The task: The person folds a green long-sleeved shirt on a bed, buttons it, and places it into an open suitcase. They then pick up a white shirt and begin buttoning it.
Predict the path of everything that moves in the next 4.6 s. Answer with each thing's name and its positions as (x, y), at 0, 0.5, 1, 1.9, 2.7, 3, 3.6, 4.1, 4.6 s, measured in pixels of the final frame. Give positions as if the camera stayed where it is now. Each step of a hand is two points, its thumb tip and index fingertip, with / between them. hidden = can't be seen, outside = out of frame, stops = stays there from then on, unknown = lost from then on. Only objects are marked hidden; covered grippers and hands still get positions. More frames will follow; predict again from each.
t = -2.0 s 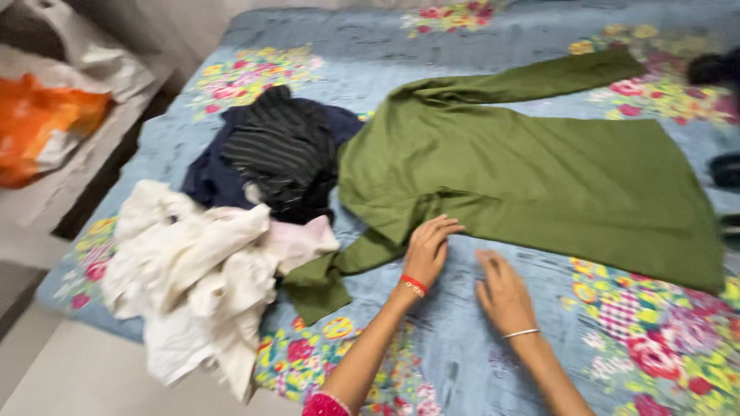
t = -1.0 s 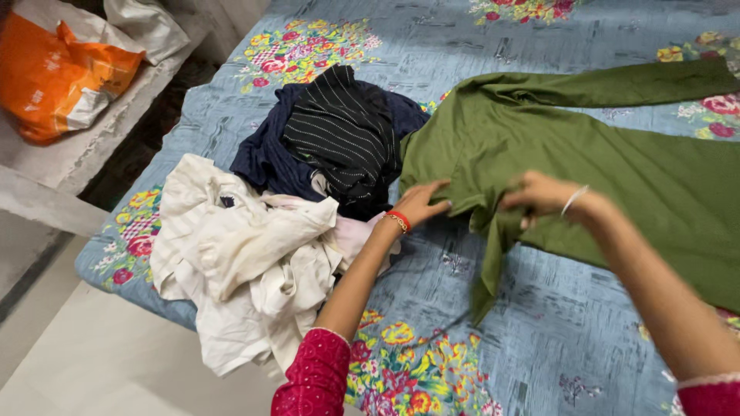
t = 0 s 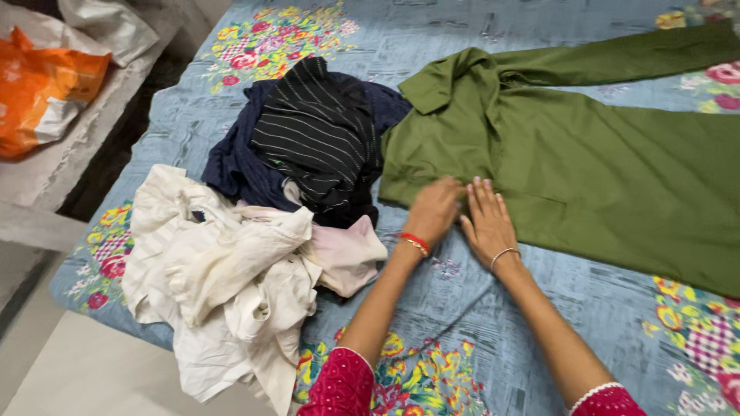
green long-sleeved shirt: (567, 168) (611, 179) (580, 168) (565, 157) (587, 164) (595, 170) (592, 173) (597, 171) (598, 176)
left hand: (446, 202)/(450, 180) (486, 222)/(492, 194) (606, 266)/(613, 234) (499, 181)/(497, 151) (501, 182)/(490, 160) (495, 187)/(478, 176) (487, 191)/(471, 182) (489, 193)/(468, 184) (483, 195)/(465, 190)
right hand: (460, 220)/(471, 187) (670, 273)/(697, 246) (699, 287)/(723, 258) (446, 145)/(443, 121) outside/(735, 189) (726, 187)/(686, 186) outside/(720, 189) outside outside

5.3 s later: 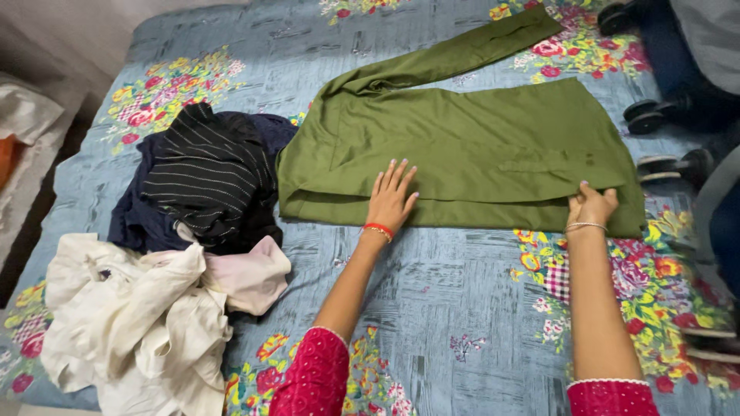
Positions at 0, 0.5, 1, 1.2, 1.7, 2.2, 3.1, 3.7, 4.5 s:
green long-sleeved shirt: (453, 156) (450, 149) (451, 150) (455, 148) (462, 189) (457, 233) (453, 213) (454, 209) (472, 228)
left hand: (412, 194)/(409, 169) (425, 218)/(427, 193) (374, 207)/(393, 183) (354, 197)/(364, 173) (340, 237)/(348, 214) (323, 283)/(332, 258) (335, 155)/(315, 137) (338, 140)/(330, 125) (403, 149)/(414, 132)
right hand: (584, 181)/(610, 170) (477, 229)/(485, 192) (553, 206)/(542, 183) (558, 206)/(547, 183) (574, 254)/(562, 230) (559, 318)/(541, 279) (367, 181)/(377, 154) (380, 173)/(384, 149) (576, 149)/(566, 131)

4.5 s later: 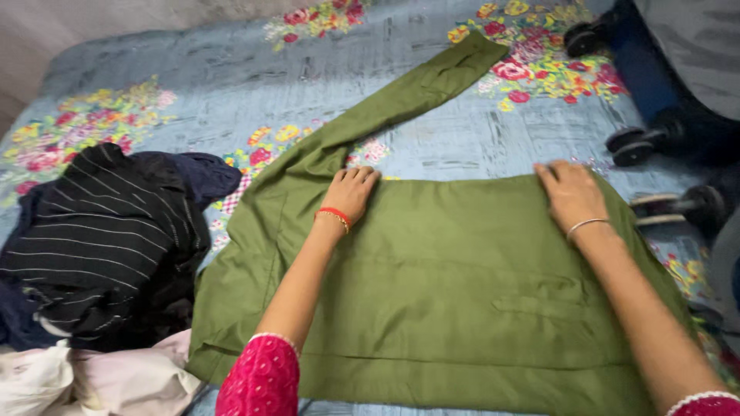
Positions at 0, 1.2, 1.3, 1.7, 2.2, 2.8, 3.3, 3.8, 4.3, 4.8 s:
green long-sleeved shirt: (445, 283) (442, 309) (437, 303) (442, 304) (419, 301) (374, 314) (417, 304) (397, 311) (419, 290) (410, 307)
left hand: (362, 192)/(374, 173) (454, 268)/(460, 237) (455, 268)/(455, 233) (448, 279)/(444, 239) (296, 313)/(285, 277) (294, 312)/(285, 279) (295, 313)/(298, 293) (284, 292)/(285, 269) (261, 251)/(272, 251) (271, 226)/(259, 234)
right hand: (555, 189)/(542, 168) (474, 256)/(482, 221) (490, 251)/(503, 215) (562, 246)/(594, 212) (401, 182)/(394, 179) (366, 313)/(341, 296) (377, 232)/(385, 236) (351, 289)/(348, 291) (295, 289)/(300, 273) (296, 282)/(303, 240)

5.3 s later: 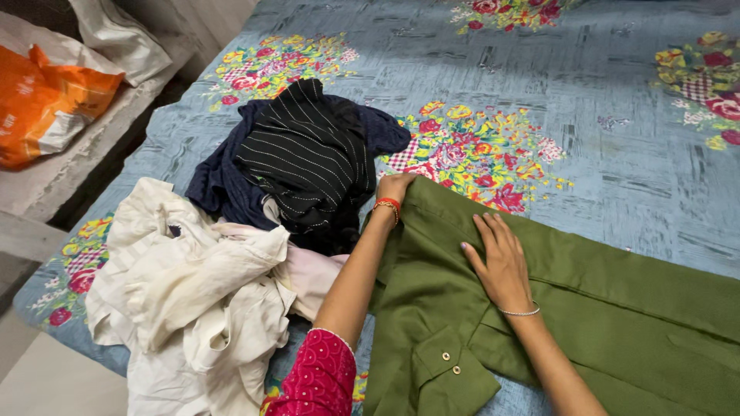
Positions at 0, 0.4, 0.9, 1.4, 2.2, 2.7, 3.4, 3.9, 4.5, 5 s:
green long-sleeved shirt: (555, 306) (559, 309) (542, 317) (588, 344) (594, 328) (569, 327) (552, 314) (531, 293) (578, 328) (659, 330)
left hand: (413, 177)/(412, 182) (402, 184)/(398, 165) (419, 273)/(432, 265) (438, 248)/(426, 253) (477, 235)/(473, 227) (526, 271)/(518, 244) (387, 236)/(374, 213) (384, 233)/(368, 221) (517, 255)/(510, 207) outside
right hand: (466, 247)/(479, 216) (466, 248)/(482, 216) (438, 347)/(436, 312) (651, 327)/(655, 293) outside (728, 334)/outside (515, 285)/(539, 254) (398, 256)/(416, 224) (525, 260)/(504, 231) (698, 350)/(716, 325)

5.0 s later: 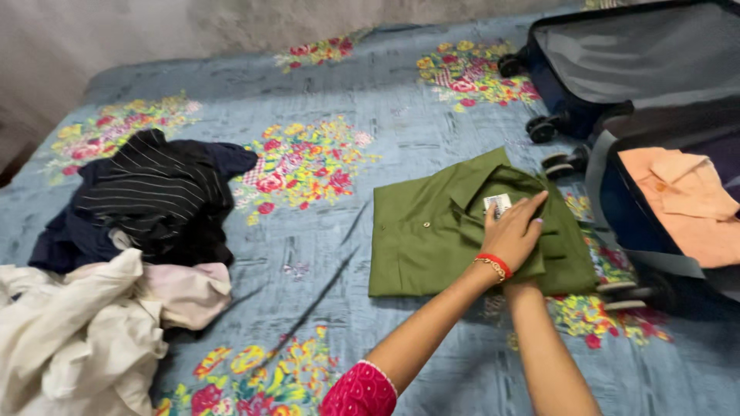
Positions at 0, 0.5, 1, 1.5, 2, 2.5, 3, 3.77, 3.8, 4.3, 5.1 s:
green long-sleeved shirt: (474, 231) (507, 240) (508, 235) (504, 243) (461, 242) (449, 244) (446, 244) (449, 245) (450, 245) (446, 240) (441, 244)
left hand: (540, 223)/(543, 192) (615, 237)/(609, 205) (504, 209)/(510, 189) (425, 226)/(411, 228) (381, 220)/(376, 212) (386, 214)/(372, 192) (382, 213)/(370, 193) (375, 189)/(369, 187) (375, 189)/(369, 188) (375, 194)/(368, 179) (414, 307)/(419, 288)
right hand: (511, 240)/(513, 219) (592, 233)/(585, 216) (600, 217)/(569, 204) (580, 212)/(595, 200) (433, 244)/(444, 218) (402, 224)/(419, 199) (418, 217)/(439, 195) (479, 181)/(484, 185) (478, 179)/(484, 186) (472, 181)/(481, 164) (463, 264)/(463, 252)

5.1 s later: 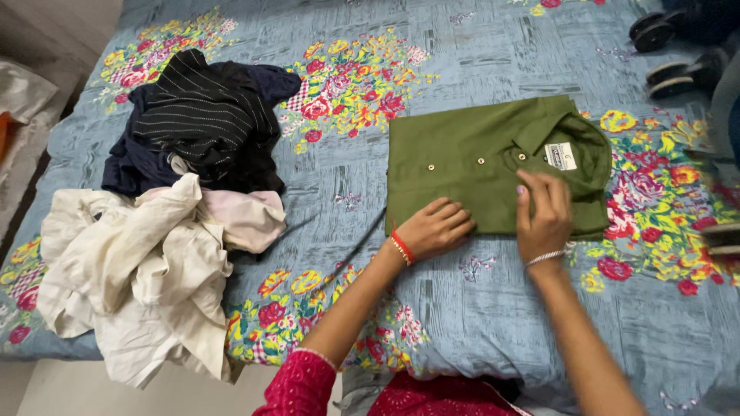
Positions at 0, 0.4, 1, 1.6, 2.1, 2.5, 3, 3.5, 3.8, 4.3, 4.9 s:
green long-sleeved shirt: (495, 170) (503, 164) (494, 173) (538, 142) (515, 85) (496, 162) (496, 163) (501, 162) (515, 152) outside outside
left hand: (462, 238)/(467, 218) (477, 221)/(473, 212) (473, 119)/(463, 112) (446, 79)/(451, 89) (422, 81)/(423, 85) (415, 196)/(413, 192) (469, 169)/(456, 138) (439, 166)/(416, 150) (452, 153)/(451, 142) outside outside
right hand: (521, 191)/(520, 179) (495, 204)/(481, 203) (501, 216)/(489, 202) (637, 130)/(627, 133) (621, 60)/(612, 65) (585, 202)/(585, 203) (526, 159)/(550, 136) (555, 166)/(569, 155) (586, 150)/(582, 147) outside outside

